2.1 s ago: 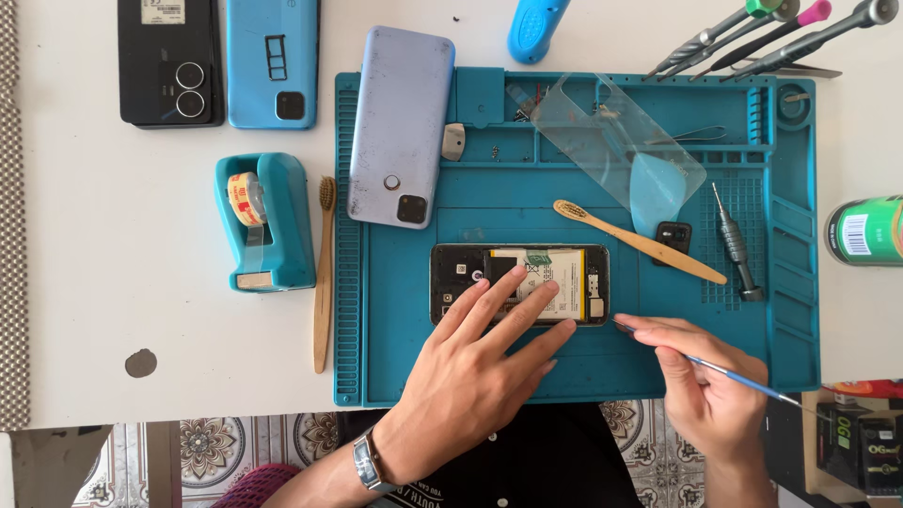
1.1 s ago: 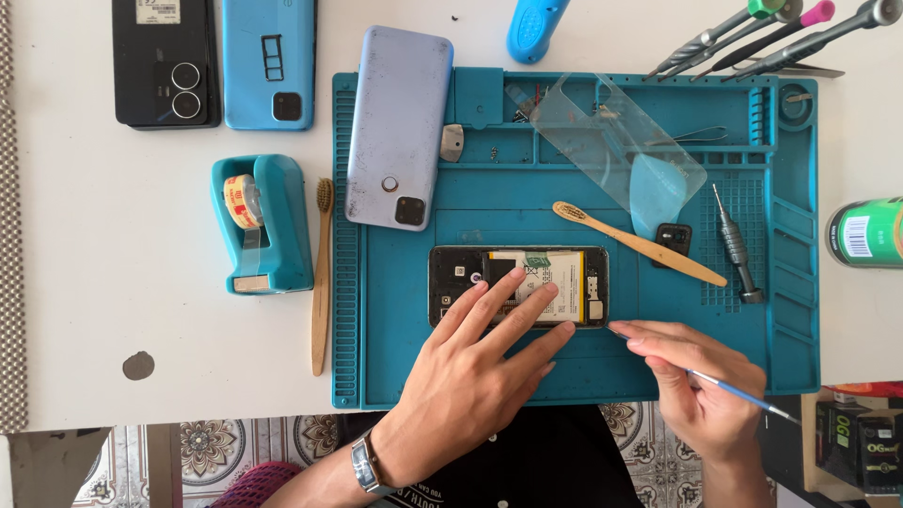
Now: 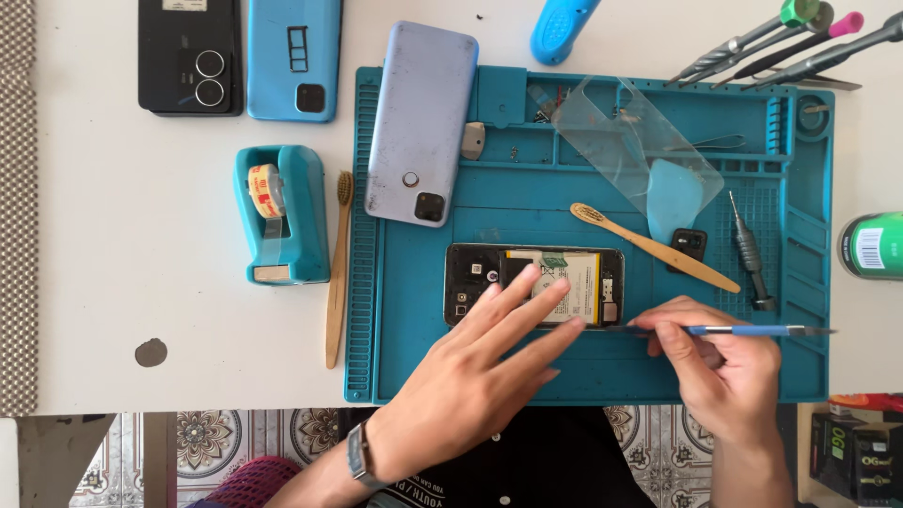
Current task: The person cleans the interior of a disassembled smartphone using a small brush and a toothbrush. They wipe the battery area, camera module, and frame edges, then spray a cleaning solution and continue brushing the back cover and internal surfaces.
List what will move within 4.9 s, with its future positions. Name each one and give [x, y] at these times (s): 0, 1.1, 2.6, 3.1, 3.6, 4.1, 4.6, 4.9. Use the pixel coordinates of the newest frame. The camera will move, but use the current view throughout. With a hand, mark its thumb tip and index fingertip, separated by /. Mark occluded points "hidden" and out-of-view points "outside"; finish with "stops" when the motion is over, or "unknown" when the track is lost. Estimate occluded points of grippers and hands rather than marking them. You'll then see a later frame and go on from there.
blue-handled metal pry tool: [734, 330] [672, 327] [644, 320] [657, 325] [634, 329] [584, 331] [575, 315] [550, 290]
left hand: [550, 384]/[575, 323] [484, 332]/[464, 256] [484, 334]/[465, 263] [484, 334]/[464, 261] [480, 339]/[460, 251] [462, 343]/[446, 250] [471, 344]/[419, 250] [476, 352]/[425, 294]
right hand: [659, 321]/[645, 320] [599, 327]/[588, 319] [579, 327]/[567, 321] [590, 332]/[584, 321] [569, 337]/[560, 324] [519, 336]/[515, 324] [515, 299]/[505, 271] [492, 266]/[494, 245]

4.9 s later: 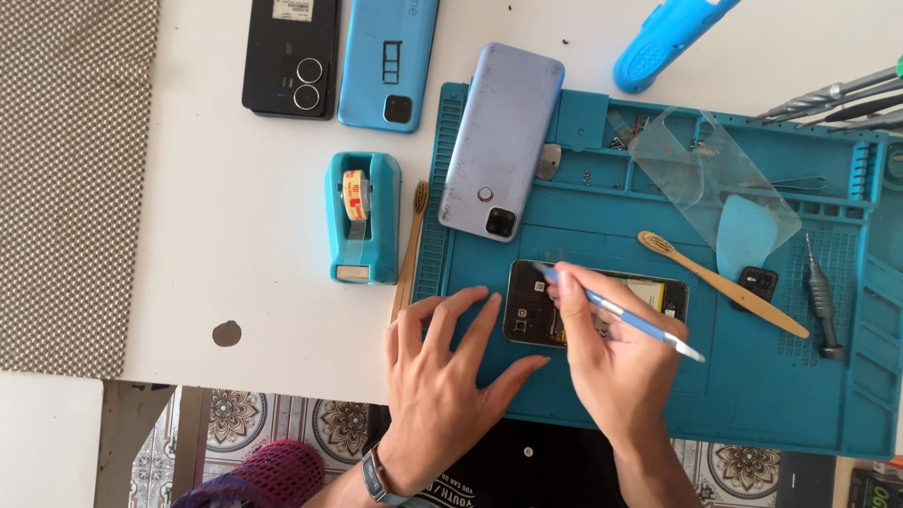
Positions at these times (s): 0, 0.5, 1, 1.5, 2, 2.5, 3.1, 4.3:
blue-handled metal pry tool: [621, 312] [585, 333] [601, 321] [596, 329] [600, 315] [600, 319] [594, 340] [602, 332]
left hand: [536, 363]/[492, 301] [528, 354]/[502, 293] [528, 354]/[501, 297] [528, 354]/[501, 295] [531, 353]/[501, 298] [529, 352]/[501, 304] [522, 351]/[497, 322] [518, 348]/[498, 323]
right hand: [564, 281]/[566, 261] [537, 293]/[537, 275] [545, 292]/[541, 274] [541, 299]/[535, 279] [541, 295]/[534, 274] [544, 301]/[536, 283] [537, 317]/[531, 296] [544, 316]/[535, 294]

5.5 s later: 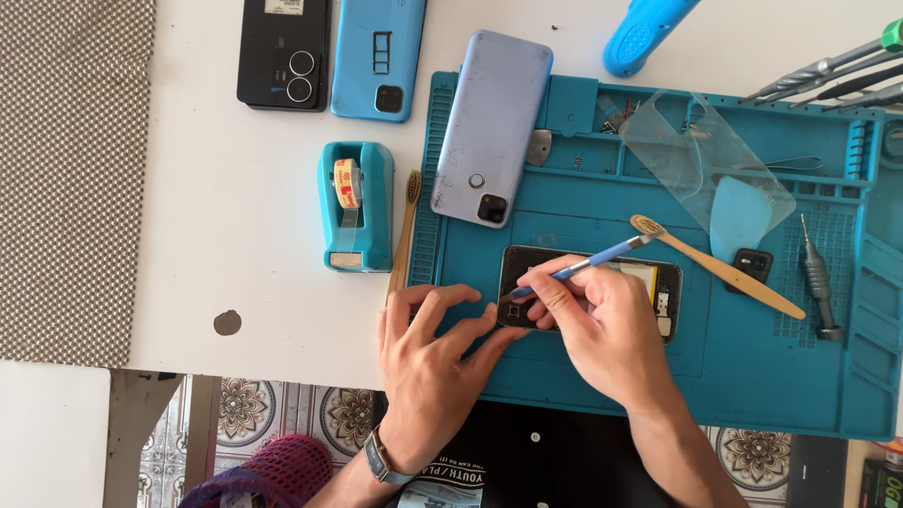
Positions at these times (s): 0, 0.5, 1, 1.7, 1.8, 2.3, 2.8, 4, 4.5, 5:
blue-handled metal pry tool: [578, 267] [579, 274] [576, 277] [576, 289] [575, 291] [570, 305] [579, 308] [607, 330] [589, 306] [588, 294]
left hand: [514, 336]/[491, 312] [512, 336]/[490, 310] [512, 336]/[487, 313] [512, 335]/[487, 312] [511, 335]/[485, 314] [511, 340]/[489, 315] [515, 342]/[490, 316] [513, 337]/[488, 291] stops
right hand: [536, 276]/[526, 281] [527, 290]/[521, 296] [525, 293]/[517, 298] [521, 299]/[516, 300] [523, 301]/[517, 302] [519, 321]/[515, 317] [526, 321]/[517, 311] [550, 344]/[533, 329] [543, 336]/[523, 324] [539, 314]/[519, 300]

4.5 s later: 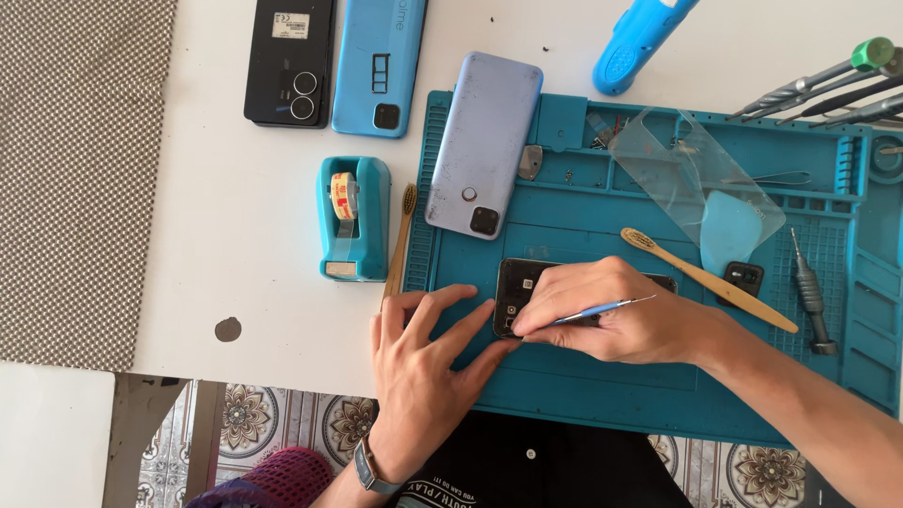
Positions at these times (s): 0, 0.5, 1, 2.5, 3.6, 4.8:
blue-handled metal pry tool: [583, 315] [582, 304] [585, 308] [611, 277] [583, 329] [575, 313]
right hand: [538, 345]/[519, 333] [535, 324]/[515, 310] [534, 327]/[515, 315] [550, 288]/[540, 275] [532, 345]/[514, 331] [536, 337]/[516, 331]

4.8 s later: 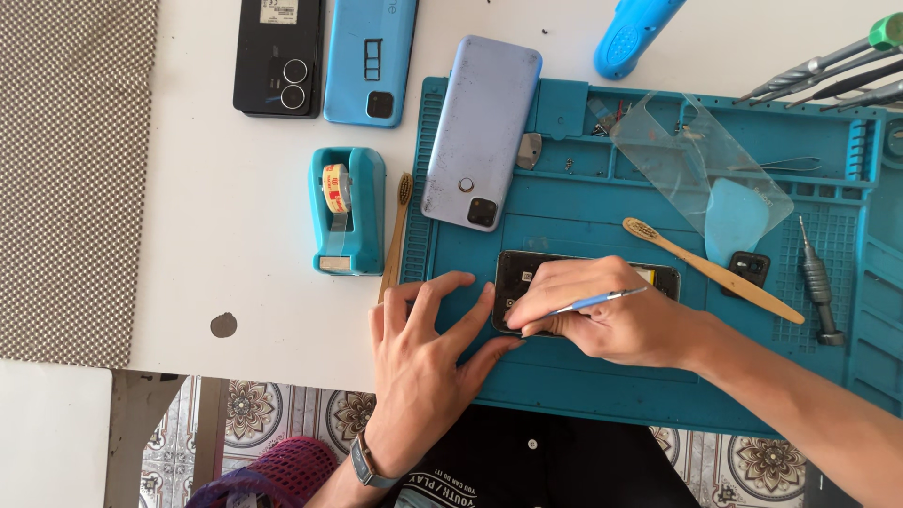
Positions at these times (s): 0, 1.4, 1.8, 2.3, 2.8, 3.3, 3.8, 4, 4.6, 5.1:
opened smartphone with exposed battery: [586, 298] [586, 298] [586, 298] [586, 298] [586, 298] [586, 298] [552, 329] [531, 342] [559, 358] [561, 359]
blue-handled metal pry tool: [576, 306] [574, 302] [580, 289] [593, 263] [677, 292] [621, 306] [649, 347] [721, 343] [784, 308] [707, 323]
bamboo toothbrush with pale bristles: [714, 271] [714, 271] [714, 271] [714, 271] [714, 271] [714, 271] [714, 271] [714, 271] [742, 287] [657, 295]
left hand: [513, 346]/[490, 292] [511, 344]/[485, 316] [511, 346]/[488, 321] [510, 344]/[486, 322] [514, 347]/[478, 315] [539, 348]/[460, 250] [584, 442]/[544, 281] [557, 381]/[570, 298] [558, 369]/[581, 296] [557, 374]/[584, 306]
right hand: [535, 331]/[515, 326] [523, 323]/[507, 314] [526, 301]/[514, 294] [532, 265]/[521, 251] [628, 299]/[620, 282] [584, 380]/[589, 295] [577, 384]/[604, 285] [660, 318]/[674, 280] [738, 294]/[737, 269] [652, 304]/[658, 287]

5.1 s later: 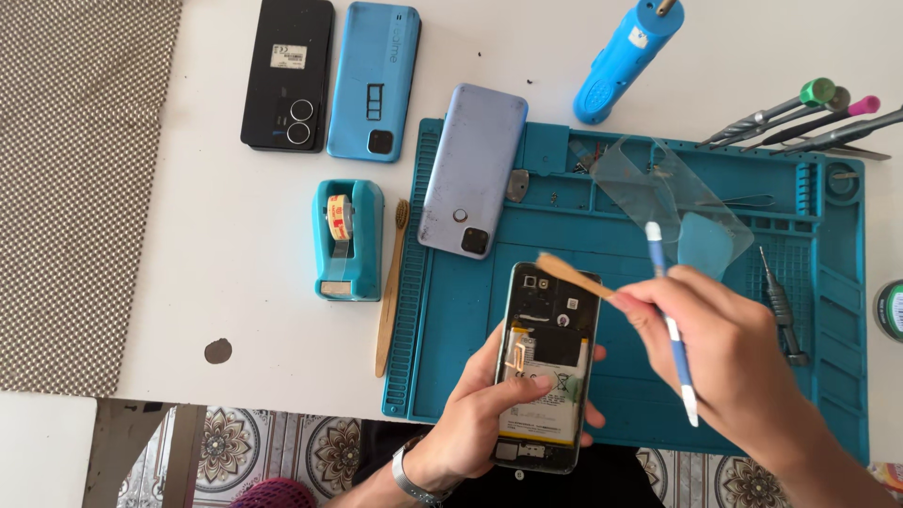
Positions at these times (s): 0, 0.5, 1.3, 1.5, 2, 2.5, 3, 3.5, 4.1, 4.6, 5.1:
opened smartphone with exposed battery: [546, 368] [549, 364] [534, 358] [530, 361] [519, 351] [521, 351] [512, 349] [509, 348] [495, 332] [505, 339] [543, 360]
blue-handled metal pry tool: [672, 325] [657, 342] [694, 354] [742, 326] [668, 315] [735, 386] [635, 421] [609, 425] [656, 358] [684, 327] [651, 376]
bamboo toothbrush with pale bristles: [628, 302] [610, 315] [645, 321] [689, 292] [613, 303] [642, 292] stops
left hand: [544, 377]/[564, 317] [548, 377]/[570, 321] [532, 373]/[558, 320] [529, 375]/[558, 324] [518, 367]/[546, 309] [537, 380]/[508, 285] [533, 371]/[519, 298] [533, 347]/[545, 319] [514, 325]/[528, 298] [526, 333]/[542, 305] [548, 355]/[555, 300]
right hand: [624, 310]/[628, 295] [611, 324]/[620, 305] [642, 324]/[656, 306] [687, 299]/[698, 283] [640, 319]/[625, 281] [680, 378]/[655, 346] [580, 366]/[592, 347] [558, 366]/[565, 350] [595, 313]/[597, 295] [620, 311]/[602, 306] [596, 315]/[611, 291]

